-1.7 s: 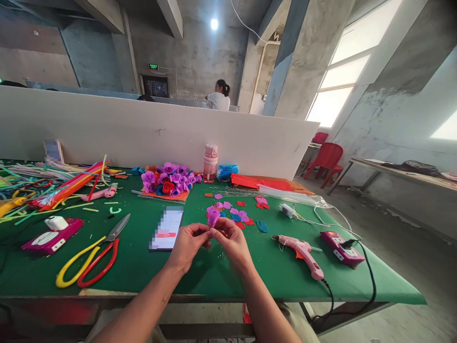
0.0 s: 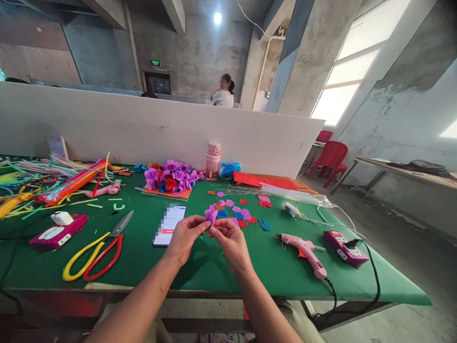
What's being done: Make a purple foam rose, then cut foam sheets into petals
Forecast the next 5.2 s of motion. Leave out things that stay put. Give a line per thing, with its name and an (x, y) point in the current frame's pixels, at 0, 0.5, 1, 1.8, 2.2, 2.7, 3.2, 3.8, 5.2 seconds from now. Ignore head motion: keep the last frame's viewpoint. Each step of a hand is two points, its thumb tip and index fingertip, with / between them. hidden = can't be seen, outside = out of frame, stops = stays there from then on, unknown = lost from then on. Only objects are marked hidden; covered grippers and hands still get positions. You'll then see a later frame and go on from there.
purple foam rose on a wire stem: (211, 216) (217, 217) (216, 216) (217, 226) (208, 210) (213, 216) (205, 209) (194, 200) (182, 212)
purple foam petal: (221, 194) (221, 194) (221, 194) (221, 194) (221, 194) (221, 194) (221, 194) (221, 194) (202, 231)
left hand: (212, 223)/(210, 223) (218, 231)/(216, 225) (219, 227)/(215, 230) (208, 225)/(211, 227) (214, 224)/(211, 226) (220, 230)/(217, 234) (212, 222)/(207, 220) (201, 212)/(198, 214) (202, 222)/(200, 225)
right hand: (210, 227)/(213, 224) (215, 226)/(217, 222) (217, 224)/(214, 220) (217, 233)/(217, 219) (229, 219)/(226, 223) (216, 228)/(213, 227) (239, 213)/(233, 212) (226, 189)/(228, 187) (204, 228)/(200, 233)

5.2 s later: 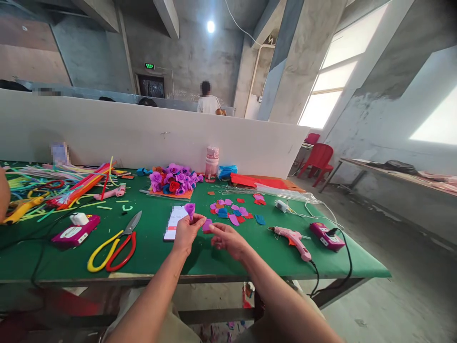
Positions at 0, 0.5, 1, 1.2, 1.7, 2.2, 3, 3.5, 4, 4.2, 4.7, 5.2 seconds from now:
purple foam rose on a wire stem: (190, 210) (199, 211) (196, 210) (204, 213) (202, 213) (212, 219) (218, 223) stops
purple foam petal: (207, 226) (213, 226) (211, 227) (214, 230) (222, 231) (218, 238) (218, 245) stops
pink hot glue gun: (293, 237) (293, 237) (293, 237) (293, 237) (293, 237) (293, 237) (292, 234) (264, 236) (239, 238) (239, 236) (237, 238) (235, 238)
left hand: (209, 218)/(206, 220) (211, 226)/(210, 223) (211, 222)/(208, 224) (215, 226)/(211, 227) (220, 225)/(217, 228) (219, 233)/(218, 236) (218, 238)/(217, 242) (212, 239)/(215, 243) stops
right hand: (211, 222)/(206, 226) (204, 230)/(208, 234) (221, 265)/(222, 269) (228, 303)/(221, 304) (212, 240)/(214, 243) (234, 313)/(221, 307) (295, 243)/(299, 245) (264, 241)/(262, 244) (241, 247)/(240, 248) (240, 247)/(240, 249) (238, 247)/(240, 252) (236, 247)/(239, 254)

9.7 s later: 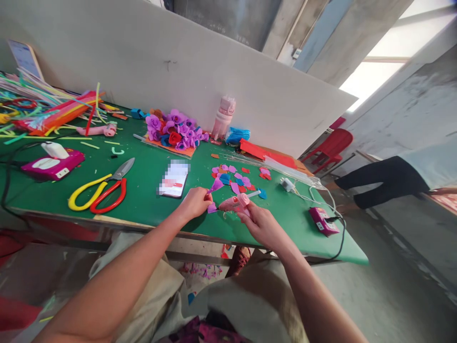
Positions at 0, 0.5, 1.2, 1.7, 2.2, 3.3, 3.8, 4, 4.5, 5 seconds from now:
purple foam rose on a wire stem: (216, 185) (211, 180) (205, 172) (208, 174) (213, 169) (215, 185) (216, 187) (220, 186) (222, 185) (223, 184)
purple foam petal: (212, 208) (214, 207) (221, 201) (218, 201) (234, 182) (234, 180) (229, 180) (229, 180) hidden hidden
pink hot glue gun: (238, 203) (262, 203) (291, 210) (289, 215) stops
left hand: (209, 203)/(211, 207) (214, 202)/(213, 203) (222, 195)/(215, 196) (221, 194)/(217, 197) (210, 182)/(210, 185) (222, 192)/(220, 191) stops
right hand: (240, 212)/(237, 212) (265, 209)/(261, 219) (290, 210)/(293, 222) (230, 197)/(227, 198) (239, 182)/(234, 185) (241, 182)/(232, 183) (236, 184)/(228, 182) (235, 184)/(227, 183) stops

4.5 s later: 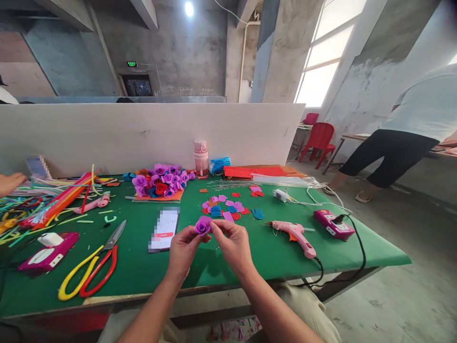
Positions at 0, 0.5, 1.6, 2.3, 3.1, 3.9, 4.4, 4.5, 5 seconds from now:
purple foam rose on a wire stem: (203, 226) (204, 224) (207, 225) (207, 223) (209, 217) (200, 224) (202, 223) (203, 222) (206, 217)
left hand: (207, 232)/(206, 233) (207, 232)/(206, 233) (209, 234)/(207, 237) (210, 235)/(207, 239) (211, 235)/(209, 232) (197, 228)/(198, 228) (198, 228)/(200, 230) (196, 228)/(201, 228) (197, 227)/(199, 225)
right hand: (210, 224)/(204, 224) (213, 223)/(203, 223) (211, 229)/(204, 221) (209, 231)/(202, 228) (207, 229)/(208, 226) (199, 235)/(199, 229) (200, 235)/(202, 230) (201, 233)/(203, 229) (204, 228)/(206, 226)

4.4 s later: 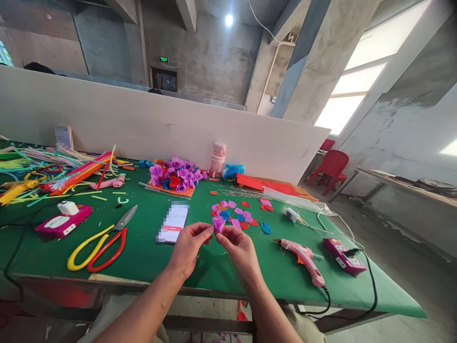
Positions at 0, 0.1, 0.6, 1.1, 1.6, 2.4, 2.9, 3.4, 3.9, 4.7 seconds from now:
purple foam rose on a wire stem: (218, 224) (220, 223) (223, 219) (219, 223) (220, 222) (213, 216) (219, 219) (211, 216) stops
pink hot glue gun: (302, 252) (302, 252) (302, 252) (302, 252) (302, 252) (302, 252) (302, 249) (276, 227) (241, 225) (238, 225)
left hand: (216, 228)/(216, 230) (214, 227)/(216, 228) (215, 226)/(215, 225) (217, 229)/(214, 228) (221, 235)/(217, 232) (220, 230)/(213, 221) (223, 234)/(218, 225) (215, 228)/(211, 222) stops
right hand: (216, 235)/(216, 230) (217, 233)/(218, 229) (222, 229)/(221, 228) (217, 233)/(218, 232) (218, 233)/(221, 232) (254, 237)/(250, 228) (307, 263)/(311, 263) (276, 242)/(277, 248) (241, 241)/(239, 228) (240, 240)/(236, 223)

